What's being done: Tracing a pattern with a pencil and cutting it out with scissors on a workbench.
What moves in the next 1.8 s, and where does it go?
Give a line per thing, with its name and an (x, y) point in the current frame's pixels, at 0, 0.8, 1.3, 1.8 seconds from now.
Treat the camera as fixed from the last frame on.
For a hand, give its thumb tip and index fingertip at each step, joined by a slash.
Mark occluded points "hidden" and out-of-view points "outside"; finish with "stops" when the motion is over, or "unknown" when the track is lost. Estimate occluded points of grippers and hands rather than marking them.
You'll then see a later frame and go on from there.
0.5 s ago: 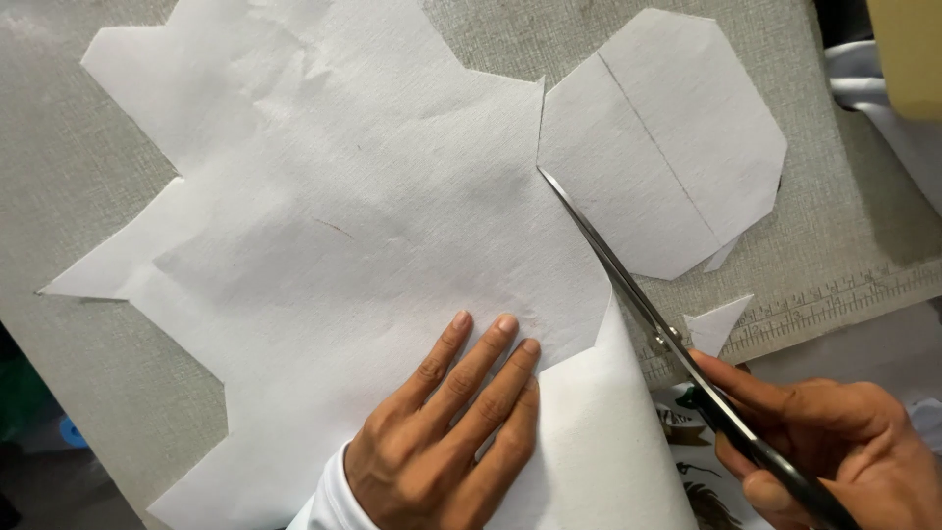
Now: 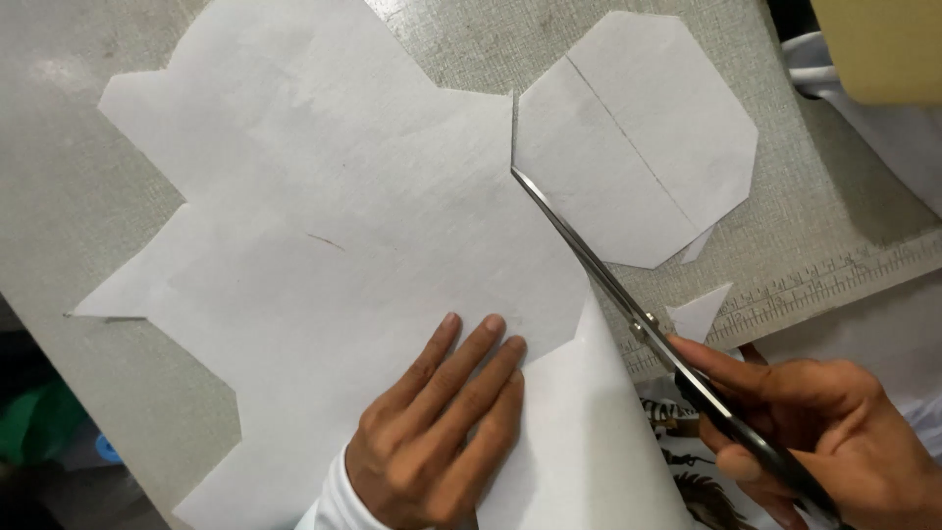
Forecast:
black-handled scissors: (655, 339) (880, 329) (841, 340) (833, 327)
large white sheet with jagged edges: (353, 287) outside stops
white octagonal cutout: (636, 140) (636, 140) (672, 106) outside
left hand: (508, 384)/(516, 383) (454, 226)/(421, 155) (639, 98)/(600, 31) outside
right hand: (710, 460)/(681, 340) (874, 462)/(897, 318) (852, 470)/(859, 336) (786, 450)/(872, 319)

